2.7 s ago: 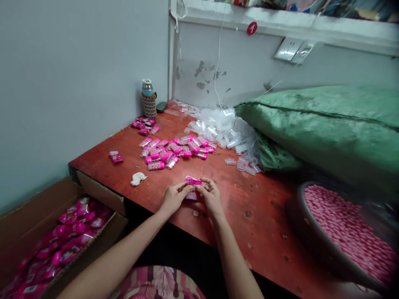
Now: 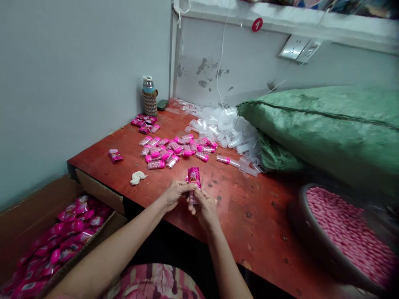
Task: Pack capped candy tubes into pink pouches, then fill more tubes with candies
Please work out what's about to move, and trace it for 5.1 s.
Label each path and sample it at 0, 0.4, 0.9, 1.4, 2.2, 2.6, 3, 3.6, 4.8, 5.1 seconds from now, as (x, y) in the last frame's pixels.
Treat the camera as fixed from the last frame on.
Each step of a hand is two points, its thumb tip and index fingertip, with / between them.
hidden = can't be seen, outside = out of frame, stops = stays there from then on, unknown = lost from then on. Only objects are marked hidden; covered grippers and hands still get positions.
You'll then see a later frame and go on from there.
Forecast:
pink pouch: (194, 179) (190, 181) (83, 194) hidden hidden hidden hidden hidden hidden hidden
pink pouch: (190, 184) (190, 184) (190, 184) (190, 184) (197, 187) (190, 191) (180, 183) (176, 176) stops
pink-capped candy tube: (223, 159) (223, 159) (223, 159) (223, 159) (223, 159) (223, 159) (213, 161) (209, 171) (185, 187) (185, 186)
left hand: (196, 186)/(195, 194) (195, 188)/(194, 190) (95, 197)/(122, 187) (147, 179)/(147, 175) (195, 190)/(197, 180) (194, 191)/(194, 194) (181, 182)/(181, 183) (176, 175)/(176, 176) (174, 175)/(174, 178) (177, 175)/(176, 179)
right hand: (195, 189)/(190, 195) (194, 197)/(197, 193) (192, 190)/(191, 193) (201, 194)/(200, 199) (203, 185)/(205, 180) (210, 167)/(210, 169) (212, 164)/(210, 164) (207, 174)/(210, 180) (185, 193)/(187, 194) (185, 193)/(187, 195)

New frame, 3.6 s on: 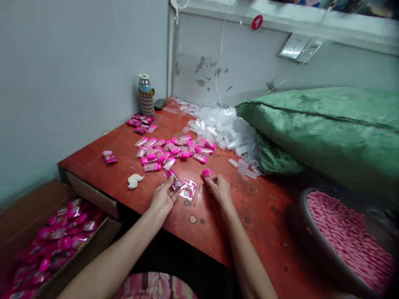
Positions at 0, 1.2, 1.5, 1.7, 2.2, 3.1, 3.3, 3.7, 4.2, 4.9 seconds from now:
pink pouch: (173, 180) (170, 181) (171, 181) (174, 179) (183, 183) hidden hidden hidden hidden hidden
pink pouch: (188, 189) (188, 189) (188, 189) (188, 189) (188, 189) (188, 189) (188, 189) (192, 189) (184, 195) (168, 181)
pink-capped candy tube: (208, 174) (181, 192) (181, 191) (183, 190) (184, 200) hidden hidden hidden hidden hidden
left hand: (173, 178)/(172, 180) (170, 179)/(170, 182) (173, 180)/(172, 184) (177, 181)/(177, 185) (187, 191)/(186, 197) (164, 192)/(163, 181) (189, 193)/(190, 184) (190, 194)/(195, 187) (186, 192)/(185, 196) (168, 179)/(167, 180)
right hand: (205, 178)/(208, 184) (181, 199)/(183, 200) (181, 199)/(183, 200) (182, 198)/(184, 199) (187, 197)/(187, 200) (199, 193)/(198, 193) (200, 196)/(199, 197) (198, 191)/(201, 186) (199, 172)/(198, 172) (211, 168)/(214, 169)

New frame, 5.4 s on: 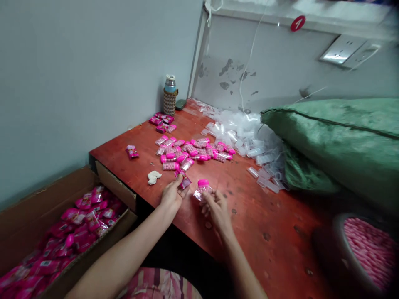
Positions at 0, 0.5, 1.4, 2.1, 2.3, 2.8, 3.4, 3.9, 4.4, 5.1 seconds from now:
pink pouch: (183, 180) (191, 183) (204, 186) (184, 190) (116, 199) hidden hidden hidden hidden hidden
pink pouch: (198, 194) (198, 194) (198, 194) (198, 194) (198, 194) (198, 194) (193, 199) (166, 188) (181, 183) (197, 182)
pink-capped candy tube: (203, 187) (200, 197) (206, 199) hidden hidden hidden hidden hidden hidden hidden
pink-capped candy tube: (186, 164) (186, 164) (186, 164) (186, 164) (186, 164) (186, 164) (186, 164) (188, 162) (193, 193) (199, 193)
left hand: (181, 176)/(179, 177) (190, 180)/(189, 181) (204, 189)/(202, 195) (178, 194)/(182, 195) (151, 188)/(160, 181) (206, 197)/(207, 193) (194, 194)/(194, 199) (171, 181)/(170, 184) (181, 177)/(180, 179) (198, 184)/(195, 192)
right hand: (206, 192)/(206, 193) (199, 201)/(200, 203) (202, 202)/(202, 203) (203, 202)/(204, 201) (219, 200)/(217, 204) (221, 201)/(219, 203) (200, 181)/(200, 179) (186, 162)/(191, 164) (191, 199)/(195, 198) (196, 198)/(200, 197)

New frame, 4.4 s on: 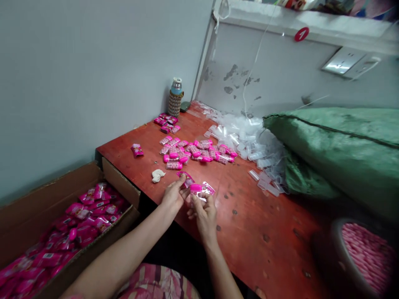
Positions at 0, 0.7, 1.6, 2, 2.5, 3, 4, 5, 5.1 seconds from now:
pink pouch: (187, 180) (201, 179) (202, 181) (202, 190) hidden hidden hidden hidden hidden
pink pouch: (208, 189) (208, 189) (208, 189) (208, 189) (208, 189) (218, 192) (186, 183) (198, 185) (201, 186)
left hand: (185, 176)/(184, 178) (202, 183)/(198, 191) (204, 187)/(204, 191) (205, 201)/(206, 207) (202, 193)/(201, 182) (210, 194)/(215, 191) (187, 180)/(185, 184) (194, 180)/(193, 181) (197, 181)/(196, 183)
right hand: (195, 197)/(198, 197) (200, 197)/(203, 196) (204, 202)/(206, 198) (203, 199)/(206, 201) (226, 197)/(223, 201) (221, 194)/(223, 190) (209, 160)/(204, 156) (210, 203)/(207, 202) (208, 203)/(206, 201)

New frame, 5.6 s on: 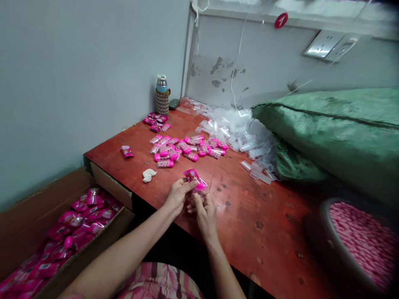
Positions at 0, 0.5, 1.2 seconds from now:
left hand: (197, 182)/(194, 183) (201, 187)/(199, 195) (197, 186)/(197, 190)

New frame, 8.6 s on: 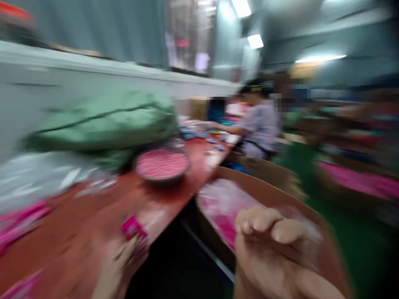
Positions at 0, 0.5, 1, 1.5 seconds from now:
pink pouch: (133, 230) outside outside hidden
left hand: (128, 239)/(131, 240) outside outside unknown
right hand: (321, 286)/(263, 235) (26, 293)/(29, 292) outside unknown

